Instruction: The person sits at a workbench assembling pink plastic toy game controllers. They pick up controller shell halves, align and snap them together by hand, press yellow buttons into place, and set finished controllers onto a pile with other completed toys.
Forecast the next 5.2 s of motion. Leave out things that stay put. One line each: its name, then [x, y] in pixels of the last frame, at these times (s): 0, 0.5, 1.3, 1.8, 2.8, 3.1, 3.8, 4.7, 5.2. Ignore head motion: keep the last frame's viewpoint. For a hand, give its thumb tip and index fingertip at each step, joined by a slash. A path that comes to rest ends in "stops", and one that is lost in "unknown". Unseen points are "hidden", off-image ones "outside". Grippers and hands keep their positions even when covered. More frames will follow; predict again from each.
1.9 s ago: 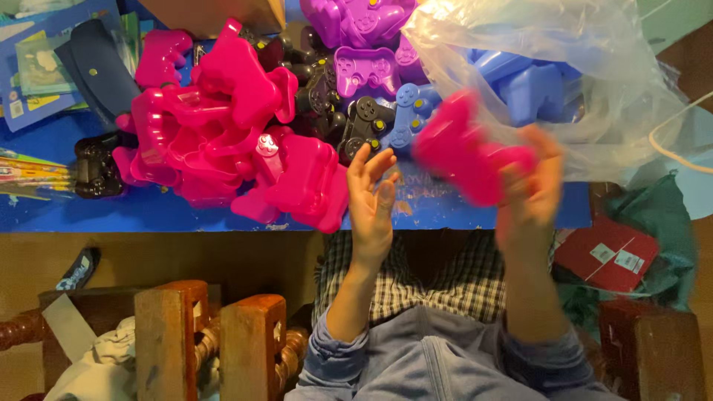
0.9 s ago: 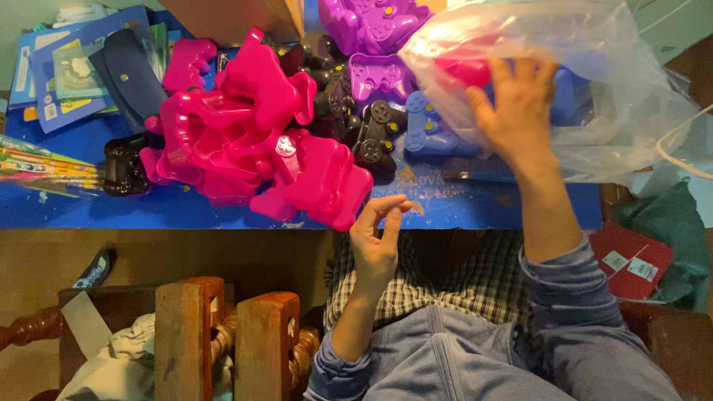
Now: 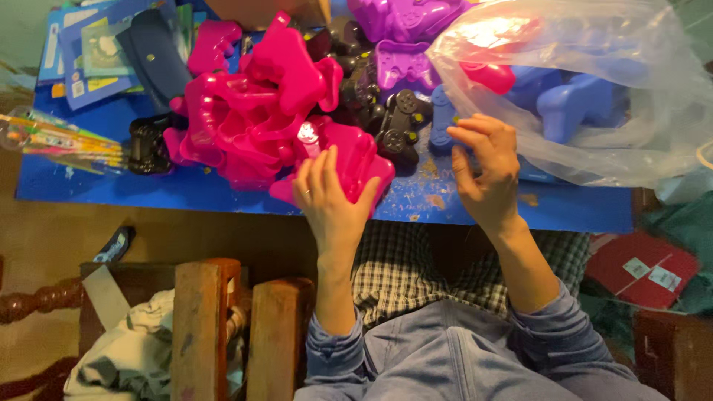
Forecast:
pink controller back shell: [348, 159] [357, 163] [370, 169] [394, 173] [423, 175] [427, 186] [416, 179] [471, 156] [470, 175]
pink controller front shell with yellow buttons: hidden hidden [329, 151] [329, 151] [345, 167] [330, 163] [374, 166] [415, 176] [421, 181]
pink controller back shell: hidden hidden hidden hidden [370, 178] [361, 179] [344, 197] [358, 184] [358, 184]
left hand: [372, 179]/[335, 149] [345, 170]/[324, 151] [339, 190]/[309, 151] [356, 175]/[345, 155] [375, 188]/[335, 158] [354, 184]/[325, 163] [366, 180]/[361, 159] [399, 178]/[384, 149] [442, 194]/[393, 141]
right hand: [454, 147]/[452, 130] [366, 196]/[360, 174] [383, 176]/[384, 149] [392, 180]/[392, 155] [438, 193]/[424, 164] [439, 197]/[425, 167] [424, 185]/[408, 165] [451, 182]/[442, 145] [460, 192]/[452, 134]

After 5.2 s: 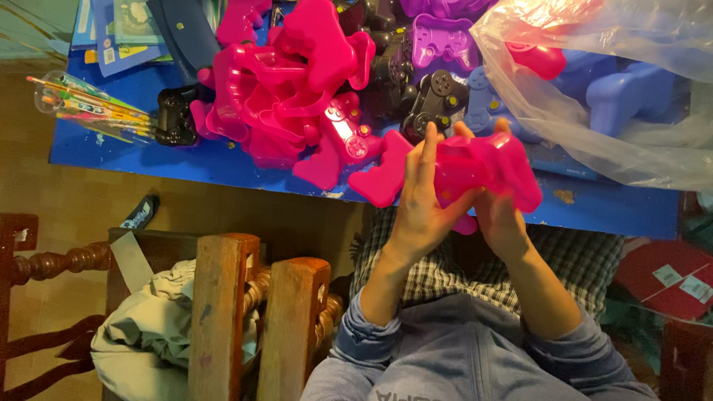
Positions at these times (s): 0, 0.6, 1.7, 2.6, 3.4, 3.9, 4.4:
pink controller back shell: [510, 170] [529, 159] [475, 171] [431, 167] [434, 179] [444, 186] [452, 186]
pink controller front shell with yellow buttons: [459, 176] [453, 178] [452, 169] [403, 167] [430, 161] [440, 169] [451, 169]
left hand: [481, 193]/[428, 123] [469, 202]/[430, 113] [467, 200]/[437, 120] [416, 210]/[390, 115] [420, 202]/[404, 145] [425, 212]/[415, 162] [431, 203]/[422, 151]
right hand: [508, 194]/[503, 119] [514, 190]/[511, 133] [463, 197]/[479, 138] [412, 197]/[436, 139] [447, 185]/[480, 117] [468, 194]/[466, 145] [460, 193]/[480, 152]

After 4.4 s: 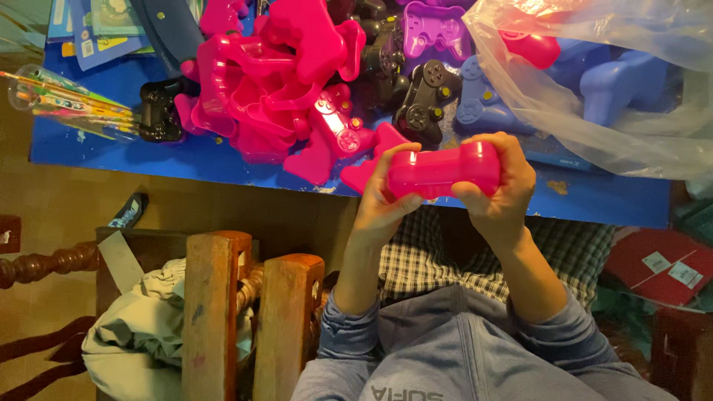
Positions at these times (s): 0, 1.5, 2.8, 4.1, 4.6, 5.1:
pink controller back shell: [444, 180] [484, 148] [616, 75] stops
pink controller front shell with yellow buttons: [443, 164] [476, 144] [619, 68] stops
pink controller back shell: [310, 33] [310, 33] [310, 33] [310, 33] [311, 27] [316, 114]
pink controller front shell with yellow buttons: [340, 120] [340, 120] [340, 120] [340, 120] [349, 128] [382, 118]
left hand: [424, 198]/[414, 145] [456, 206]/[476, 173] [361, 175]/[360, 161] [310, 95]/[282, 71] [323, 63]/[297, 35] [287, 174]/[286, 151]
right hand: [453, 189]/[473, 145] [514, 148]/[518, 98] [619, 108]/[621, 91] [340, 144]/[342, 102] [337, 162]/[341, 118] [393, 122]/[378, 110]

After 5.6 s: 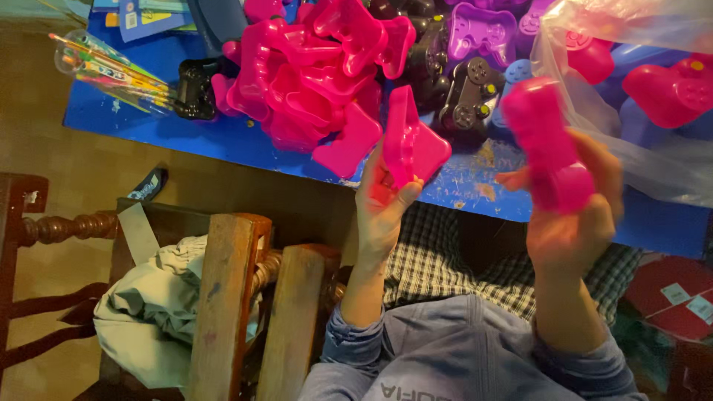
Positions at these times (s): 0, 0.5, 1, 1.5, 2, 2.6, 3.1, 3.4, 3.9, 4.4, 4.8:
pink controller back shell: [401, 139] [424, 150] [415, 166] [407, 164] [412, 164] [434, 159] [438, 155] [439, 154] [436, 152] [440, 149] [456, 156]
pink controller front shell with yellow buttons: [546, 145] [455, 151] [489, 150] [487, 149] [488, 148] [459, 156] [462, 154] [462, 153] [459, 151] [462, 152] [459, 170]
left hand: [417, 187]/[390, 140] [399, 199]/[418, 157] [386, 179]/[410, 147] [378, 166]/[416, 154] [390, 173]/[409, 146] [444, 183]/[431, 141] [446, 186]/[438, 143] [447, 186]/[438, 141] [449, 179]/[432, 133] [460, 193]/[437, 145] [442, 185]/[419, 142]
right hand: [602, 201]/[572, 141] [442, 211]/[471, 152] [539, 148]/[488, 130] [537, 147]/[488, 135] [540, 159]/[501, 131] [467, 205]/[480, 153] [461, 208]/[478, 157] [461, 207]/[477, 156] [459, 206]/[469, 152] [448, 205]/[462, 173] [486, 201]/[520, 156]

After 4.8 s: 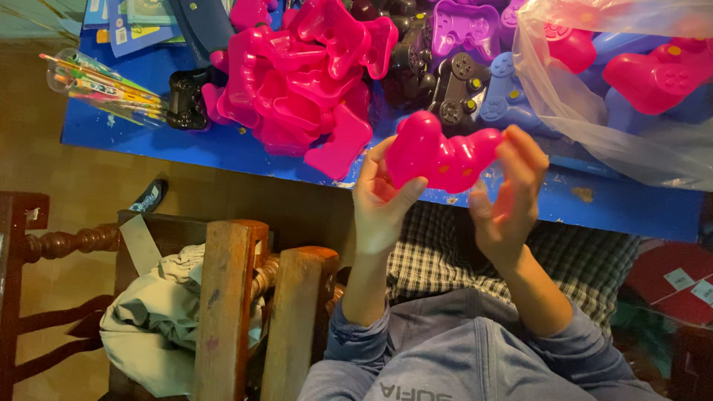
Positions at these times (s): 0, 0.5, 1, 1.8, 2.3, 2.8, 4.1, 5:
pink controller back shell: [442, 151] [455, 159] [450, 164] [425, 187] [438, 181] [420, 179] [418, 185] [421, 187]
pink controller front shell with yellow buttons: [446, 165] [456, 172] [449, 175] [430, 188] [445, 181] [430, 182] [429, 189] [433, 191]
blue craft knife: [578, 166] [578, 166] [578, 166] [557, 157] [520, 146] [469, 155] [472, 166] [477, 169]
left hand: [426, 180]/[402, 139] [426, 182]/[406, 134] [421, 181]/[406, 142] [421, 165]/[407, 140] [434, 164]/[425, 136] [424, 171]/[416, 143] [426, 177]/[419, 149] [428, 180]/[421, 152]
right hand: [469, 194]/[500, 147] [475, 187]/[496, 136] [467, 190]/[485, 148] [553, 165]/[558, 149] [509, 160]/[505, 142] [453, 155]/[450, 136] [450, 161]/[447, 147] [455, 161]/[452, 147]

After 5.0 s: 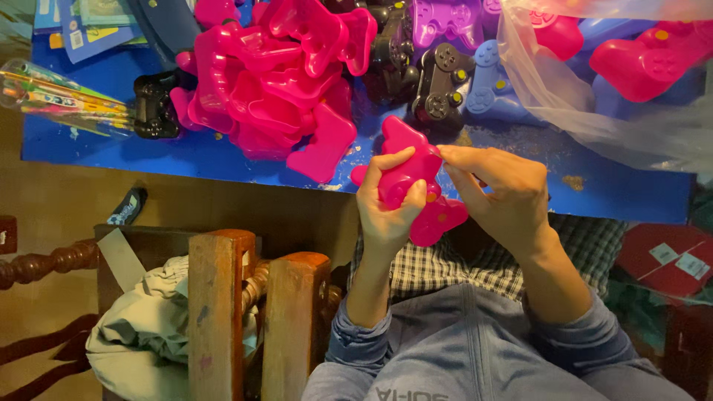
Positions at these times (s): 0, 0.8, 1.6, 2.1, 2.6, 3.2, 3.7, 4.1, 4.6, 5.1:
pink controller back shell: [414, 192] [415, 178] [432, 178] [430, 179] [432, 181] stops
pink controller front shell with yellow buttons: [428, 196] [441, 185] [449, 170] [447, 176] [448, 180] stops
blue craft knife: [479, 178] [489, 175] [493, 185] [490, 182] [501, 180] [500, 182] [505, 184] [493, 188] stops
left hand: [421, 184]/[412, 155] [433, 180]/[408, 151] [422, 180]/[422, 146] [418, 174]/[418, 143] [421, 174]/[420, 146] [420, 176]/[420, 146] [421, 175]/[423, 146] [411, 174]/[422, 146] stops
right hand: [449, 163]/[446, 150] [460, 163]/[459, 155] [452, 168]/[454, 156] [442, 164]/[444, 155] [446, 167]/[448, 158] [446, 168]/[449, 162] [448, 175]/[449, 164] [449, 167]/[454, 158] [443, 170]/[449, 163] [444, 169]/[448, 161]

